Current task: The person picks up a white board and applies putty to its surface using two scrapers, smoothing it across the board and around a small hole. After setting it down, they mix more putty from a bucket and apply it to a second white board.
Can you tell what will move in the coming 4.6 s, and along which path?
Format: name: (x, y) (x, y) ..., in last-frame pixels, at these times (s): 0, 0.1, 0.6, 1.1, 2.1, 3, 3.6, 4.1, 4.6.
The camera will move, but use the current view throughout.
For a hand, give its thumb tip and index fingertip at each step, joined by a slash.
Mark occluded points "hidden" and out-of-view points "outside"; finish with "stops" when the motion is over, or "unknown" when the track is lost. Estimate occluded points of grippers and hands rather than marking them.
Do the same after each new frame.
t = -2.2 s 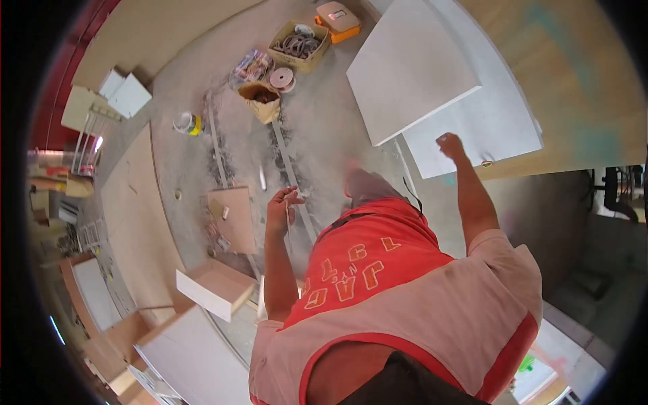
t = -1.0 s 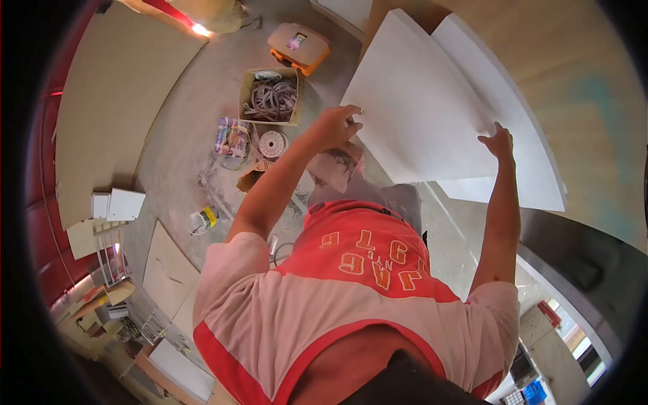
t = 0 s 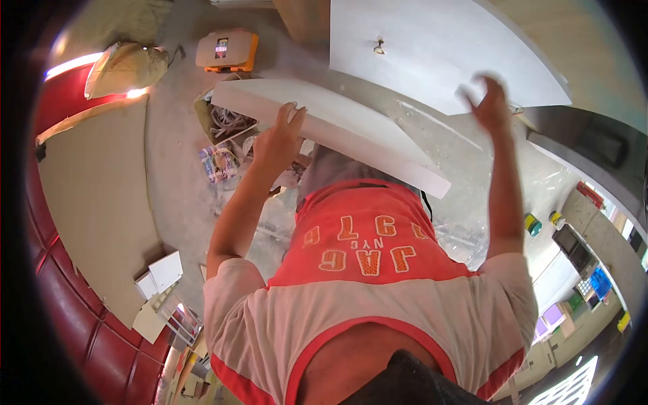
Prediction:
small plain white board: (334, 127) (333, 129) (360, 148) stops
wide metal scraper with wooden grip: (292, 172) (295, 166) (317, 133) (428, 114) (290, 123) (385, 170) (451, 175) (479, 199) (469, 227)
smaller dark metal scraper: hidden hidden hidden (446, 124) (460, 188) (428, 239) (439, 248) (446, 230) (464, 249)
left hand: (300, 136)/(304, 110) (299, 142)/(303, 115) (319, 80)/(307, 71) (424, 102)/(421, 100) (294, 119)/(289, 118) (390, 170)/(379, 164) (460, 163)/(464, 146) (484, 195)/(488, 187) (468, 222)/(469, 219)
right hand: (461, 90)/(476, 77) (481, 40)/(497, 25) (401, 137)/(395, 103) (449, 137)/(443, 129) (470, 177)/(465, 172) (442, 235)/(443, 228) (448, 248)/(449, 241) (454, 241)/(458, 235) (468, 256)/(470, 257)

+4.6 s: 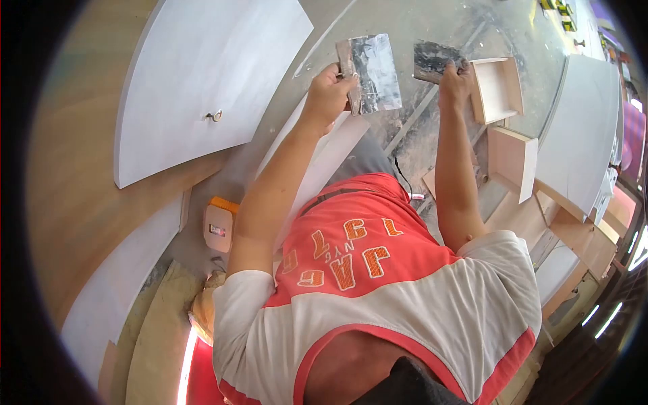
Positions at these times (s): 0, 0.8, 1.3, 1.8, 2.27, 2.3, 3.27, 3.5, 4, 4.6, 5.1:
small plain white board: (329, 154) (329, 154) (280, 174) (273, 169) (271, 176) (270, 177) (256, 128) (241, 103) (219, 101) (233, 107) (226, 126)
large white board with a hole and wires: (202, 83) (202, 83) (196, 75) (219, 96) (237, 113) (235, 116) outside outside (456, 31) (471, 61) (493, 59)
wide metal scraper with wooden grip: (370, 74) (214, 262) (304, 260) (280, 240) (296, 229) (298, 229) (267, 191) (233, 170) (194, 129) (188, 126) (202, 128)
left hand: (357, 77)/(360, 71) (201, 270)/(199, 256) (270, 247)/(251, 249) (251, 219)/(231, 208) (277, 209)/(255, 196) (280, 208)/(257, 196) (243, 167)/(220, 146) (214, 145)/(192, 121) (165, 112)/(164, 106) (167, 108)/(164, 110) (193, 106)/(185, 112)
right hand: (449, 62)/(454, 57) (182, 44)/(163, 35) (169, 36)/(148, 24) (218, 51)/(194, 51) (245, 49)/(230, 51) (244, 50)/(230, 52) outside outside (536, 86)/(541, 70) (516, 153)/(530, 140) (526, 147)/(537, 144)

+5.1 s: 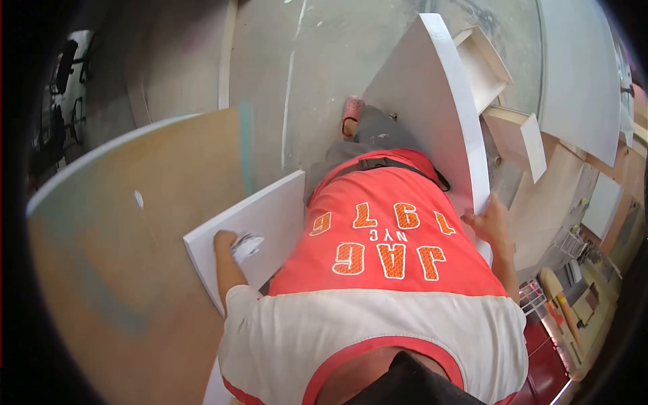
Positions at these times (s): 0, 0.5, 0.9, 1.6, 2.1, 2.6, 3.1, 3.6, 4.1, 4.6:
small plain white board: (261, 231) (213, 309) stops
large white board with a hole and wires: (433, 111) (387, 54) (336, 77) (317, 140) (290, 37) (208, 58) (191, 56) (198, 50) stops
wide metal scraper with wooden grip: (246, 246) (261, 101) hidden hidden (279, 222) (246, 206) (208, 194) (222, 179) (263, 8) outside
left hand: (233, 236)/(229, 239) (284, 65)/(267, 22) (213, 94)/(214, 82) (216, 211)/(200, 205) (240, 193)/(218, 192) (213, 211)/(207, 210) (186, 184)/(177, 189) (191, 174)/(215, 158) (259, 17)/(264, 17) (371, 68)/(364, 68)
right hand: (467, 215)/(484, 202) (491, 185)/(506, 152) (538, 110)/(524, 70) outside unknown

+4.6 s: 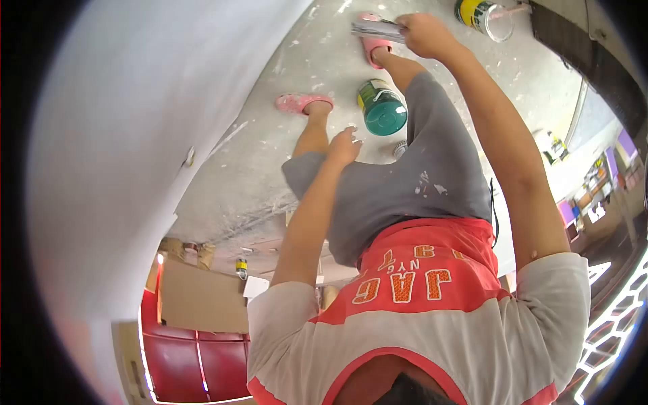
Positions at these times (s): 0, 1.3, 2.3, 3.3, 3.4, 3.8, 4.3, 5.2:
large white board with a hole and wires: (142, 132) (142, 132) (147, 56) (140, 27) (138, 32) (159, 56) (156, 37) (141, 54)
wide metal scraper with wooden grip: (378, 30) (325, 94) (353, 69) (324, 93) (327, 95) (348, 104) (354, 117) (387, 85)
left hand: (361, 143)/(353, 129) (315, 107)/(297, 93) (207, 204)/(198, 198) (109, 329)/(104, 341) (104, 326)/(100, 335) (207, 356)/(204, 378) (200, 351)/(198, 383) (257, 69)/(269, 59)
right hand: (405, 38)/(396, 33) (380, 79)/(356, 46) (373, 76)/(362, 56) (338, 89)/(327, 76) (341, 92)/(330, 78) (355, 96)/(342, 87) (361, 109)/(345, 98) (404, 89)/(397, 74)

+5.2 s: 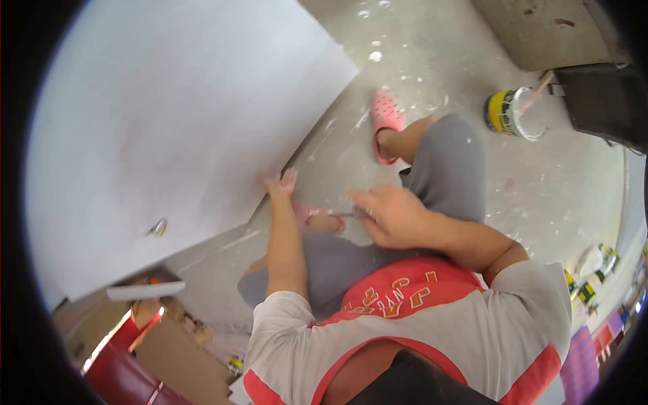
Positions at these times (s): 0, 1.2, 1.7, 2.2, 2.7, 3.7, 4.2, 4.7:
large white board with a hole and wires: (177, 122) (134, 227) stops
wide metal scraper with wooden grip: (334, 214) (308, 232) (249, 254) (159, 239) (165, 216) (191, 224) (193, 218) (180, 235)
smaller dark metal scraper: hidden hidden hidden hidden hidden (190, 208) (190, 198) (181, 191)
right hand: (363, 221)/(350, 198) (327, 235)/(311, 202) (263, 261)/(246, 209) outside outside (221, 228)/(197, 205) (205, 214)/(198, 206) (199, 213)/(191, 201)

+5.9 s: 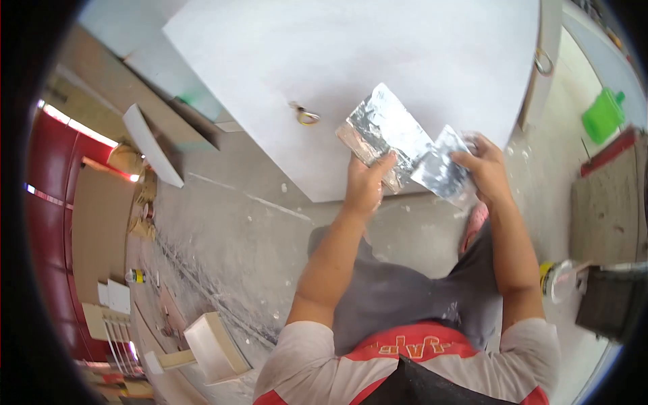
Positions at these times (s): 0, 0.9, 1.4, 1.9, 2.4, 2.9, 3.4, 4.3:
wide metal scraper with wooden grip: (383, 135) (406, 153) (409, 164) (356, 148) (395, 148) (398, 152) (380, 143) (386, 155)
smaller dark metal scraper: (446, 167) (455, 152) (429, 209) (436, 171) (451, 140) (458, 152) (432, 194) (467, 143)
left hand: (392, 154)/(382, 131) (409, 165)/(400, 144) (400, 165)/(403, 151) (349, 152)/(358, 130) (389, 156)/(388, 134) (399, 162)/(387, 143) (380, 151)/(372, 134) (384, 159)/(381, 141)
right hand: (456, 153)/(458, 137) (445, 169)/(472, 121) (427, 190)/(439, 137) (447, 154)/(449, 139) (453, 151)/(448, 143) (444, 171)/(447, 151) (442, 193)/(438, 174) (466, 167)/(470, 140)

